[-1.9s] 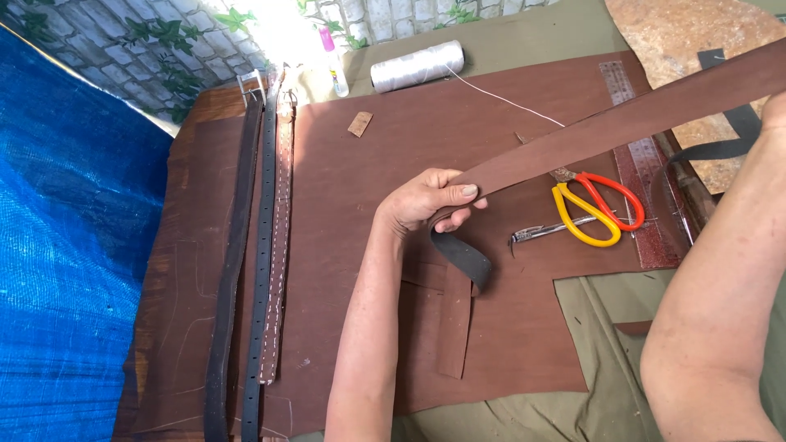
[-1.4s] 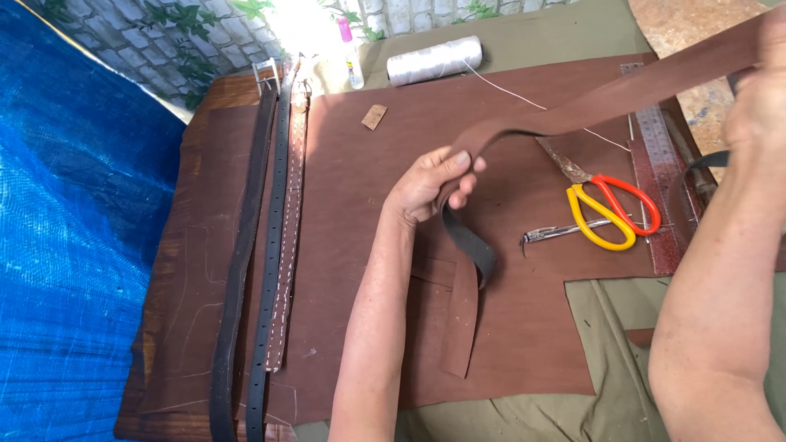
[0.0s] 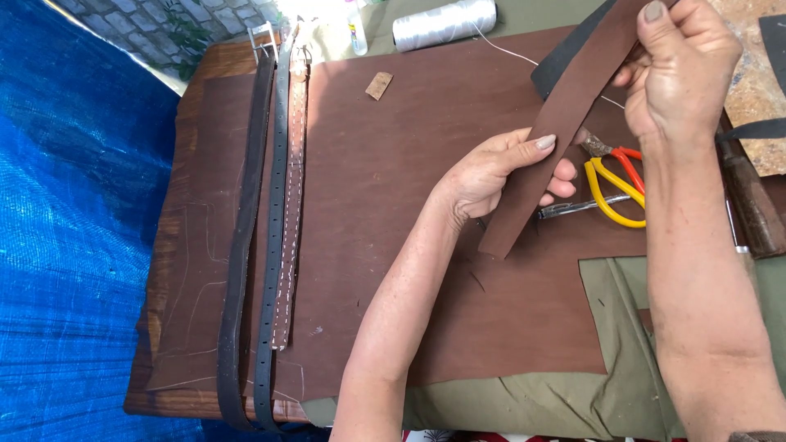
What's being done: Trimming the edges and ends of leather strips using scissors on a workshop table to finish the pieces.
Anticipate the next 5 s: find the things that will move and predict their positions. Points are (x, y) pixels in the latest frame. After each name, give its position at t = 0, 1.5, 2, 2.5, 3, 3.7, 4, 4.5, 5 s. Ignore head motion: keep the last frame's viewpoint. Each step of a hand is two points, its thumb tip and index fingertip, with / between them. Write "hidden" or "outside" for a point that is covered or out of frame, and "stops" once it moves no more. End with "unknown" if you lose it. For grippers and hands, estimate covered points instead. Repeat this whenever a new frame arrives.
long brown leather strip with dark backing: (571, 98) (516, 99) (488, 101) (477, 98) (528, 133) (523, 118) (524, 117) (530, 115) (524, 135)
left hand: (552, 140)/(578, 139) (523, 115)/(536, 110) (501, 103)/(511, 99) (498, 106)/(491, 113) (495, 92)/(503, 85) (508, 98)/(509, 85) (507, 95)/(511, 83) (505, 99)/(517, 85) (526, 107)/(527, 100)
right hand: (645, 1)/(643, 16) (556, 143)/(560, 101) (510, 226)/(489, 191) (506, 165)/(497, 158) (552, 104)/(566, 84) (556, 93)/(557, 92) (559, 89)/(560, 98) (556, 87)/(563, 82) (549, 95)/(561, 90)

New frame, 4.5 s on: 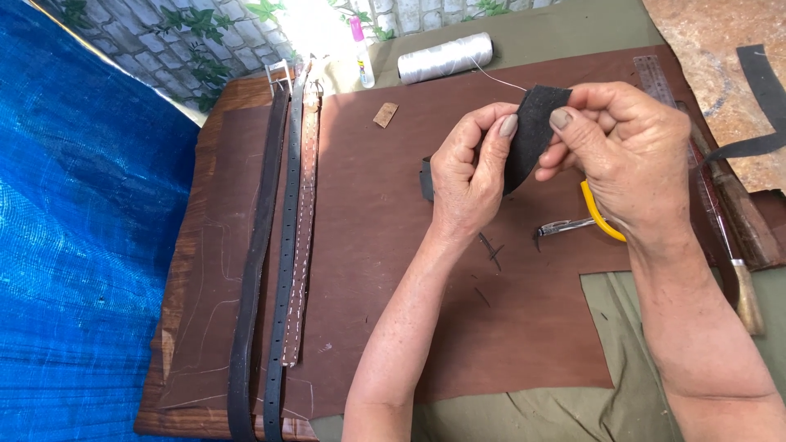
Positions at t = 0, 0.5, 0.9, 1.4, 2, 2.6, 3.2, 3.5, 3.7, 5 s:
long brown leather strip with dark backing: (528, 138) (524, 156) (485, 151) (492, 152) (496, 157) (483, 160) (471, 158) (461, 157) (463, 158) (505, 169)
scissors with yellow and red handles: (593, 203) (593, 203) (593, 203) (593, 203) (654, 194) (665, 214) (617, 216) (582, 205) (560, 224) (576, 237)
left hand: (505, 124)/(515, 111) (524, 131)/(525, 124) (486, 115)/(484, 113) (495, 115)/(493, 111) (499, 118)/(497, 119) (492, 120)/(494, 122) (481, 124)/(482, 127) (470, 122)/(471, 122) (476, 126)/(473, 121) (517, 149)/(506, 98)
right hand: (550, 113)/(556, 108) (545, 119)/(555, 115) (701, 143)/(710, 141) (753, 199)/(756, 196) (634, 213)/(632, 194) (652, 212)/(660, 154) (590, 265)/(586, 164) (598, 269)/(577, 168) (596, 276)/(570, 180) (593, 248)/(582, 181)

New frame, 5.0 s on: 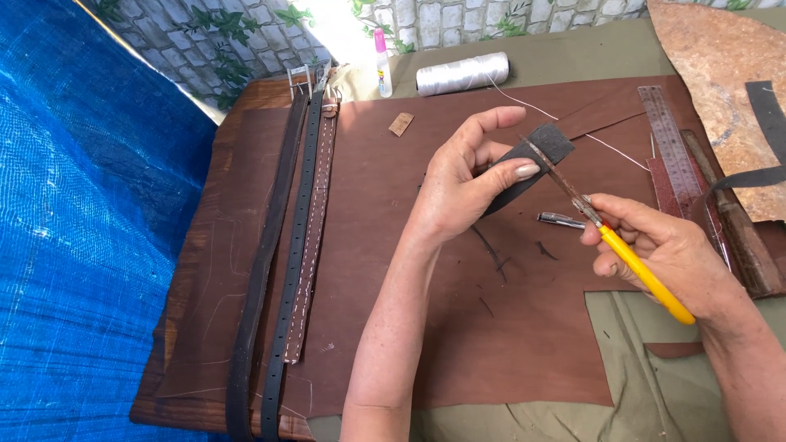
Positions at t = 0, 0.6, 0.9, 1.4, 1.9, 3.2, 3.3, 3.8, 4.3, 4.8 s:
long brown leather strip with dark backing: (518, 182) (511, 186) (509, 193) (510, 193) (509, 196) (503, 209) (503, 209) (503, 209) (503, 215) (502, 217)
scissors with yellow and red handles: (602, 230) (601, 227) (604, 226) (600, 228) (595, 234) (586, 232) (586, 232) (588, 232) (586, 232) (591, 227)
left hand: (532, 164)/(523, 115) (528, 167)/(523, 174) (534, 162)/(531, 170) (533, 166)/(530, 172) (534, 171)/(522, 183) (542, 181)/(532, 190) (542, 180)/(534, 189) (540, 181)/(532, 190) (545, 186)/(539, 196) (545, 190)/(530, 201)
right hand: (596, 265)/(589, 200) (595, 264)/(590, 200) (598, 261)/(594, 199) (597, 264)/(589, 204) (601, 267)/(571, 222) (577, 255)/(559, 224) (570, 243)/(559, 225) (566, 249)/(562, 227) (568, 244)/(561, 228) (564, 241)/(569, 234)

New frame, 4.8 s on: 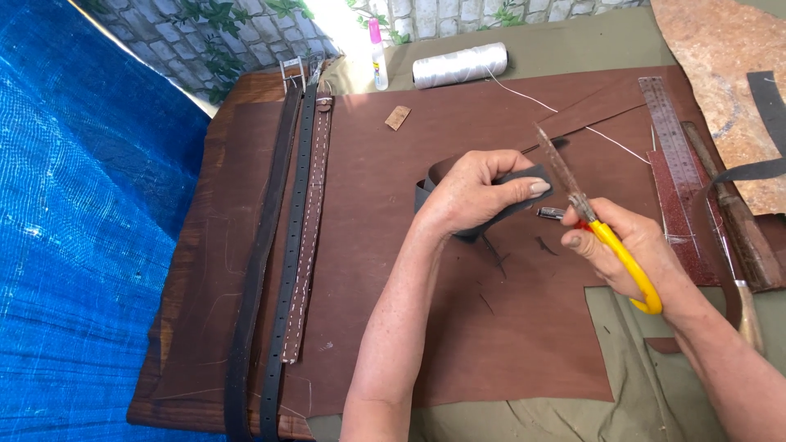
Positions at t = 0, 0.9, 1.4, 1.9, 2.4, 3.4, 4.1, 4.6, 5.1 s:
long brown leather strip with dark backing: (501, 212) (525, 160) (573, 182) (560, 190) (502, 218) (450, 213) (451, 219) (441, 248) (527, 255)
scissors with yellow and red handles: (592, 222) (614, 223) stops
left hand: (545, 185)/(530, 195) (558, 161)/(562, 152) (600, 178)/(612, 163) (495, 113)/(571, 156) (410, 101)/(426, 92) (417, 100)/(439, 95) (360, 91)/(390, 71) (403, 93)/(434, 68) (585, 190)/(608, 195)
right hand: (564, 235)/(568, 229) (591, 209)/(597, 169) (618, 184)/(622, 167) (631, 250)/(621, 233) (638, 356)/(620, 340) (550, 262)/(532, 243) (530, 330)/(571, 316) (519, 357)/(505, 318) (632, 203)/(629, 184)

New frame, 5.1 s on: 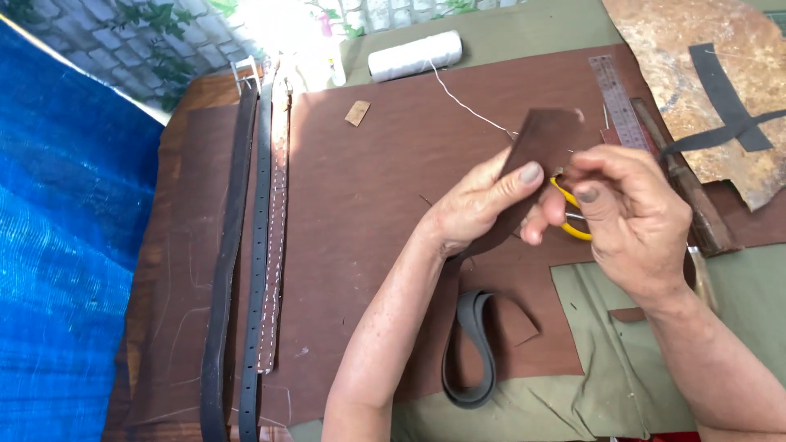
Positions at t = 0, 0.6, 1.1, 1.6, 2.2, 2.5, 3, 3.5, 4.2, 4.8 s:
long brown leather strip with dark backing: (489, 239) (506, 254) (506, 254) (507, 256) (502, 258) (503, 261) (489, 279) (518, 267) (508, 276) (541, 292)
left hand: (537, 172)/(562, 174) (549, 156)/(591, 229) (547, 160)/(605, 178) (552, 161)/(587, 231) (571, 189)/(604, 168) (577, 197)/(597, 195) (583, 203)/(589, 222) (574, 228)/(594, 227) (609, 227)/(607, 208) (610, 206)/(622, 215)
right hand: (584, 181)/(581, 162) (589, 173)/(599, 188) (596, 170)/(608, 184) (584, 177)/(604, 187) (582, 178)/(608, 141) (591, 176)/(606, 165) (587, 178)/(566, 173) (706, 114)/(673, 141) (676, 127)/(653, 139) (680, 122)/(659, 140)

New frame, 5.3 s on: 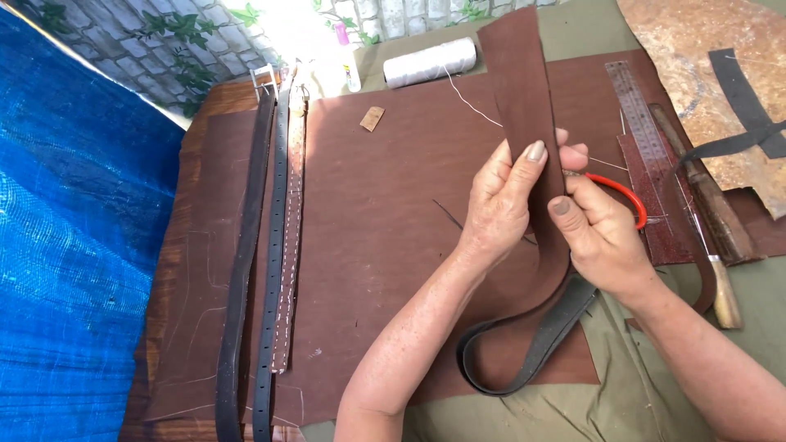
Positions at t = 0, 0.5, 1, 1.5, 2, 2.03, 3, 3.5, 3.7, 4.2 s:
long brown leather strip with dark backing: (549, 233) (531, 199) (480, 208) (496, 216) (510, 221) (510, 220) (514, 206) (512, 205) (512, 203) (544, 193)
left hand: (540, 146)/(561, 134) (500, 127)/(521, 105) (367, 100)/(376, 70) (407, 100)/(418, 74) (457, 111)/(474, 86) (458, 111)/(476, 86) (470, 115)/(493, 91) (469, 118)/(489, 91) (470, 115)/(490, 90) (536, 154)/(537, 154)
right hand: (554, 199)/(540, 192) (531, 210)/(537, 240) (508, 231)/(517, 250) (499, 242)/(501, 238) (512, 234)/(525, 246) (512, 234)/(531, 246) (517, 218)/(525, 244) (516, 218)/(529, 241) (520, 219)/(545, 244) (538, 200)/(542, 223)

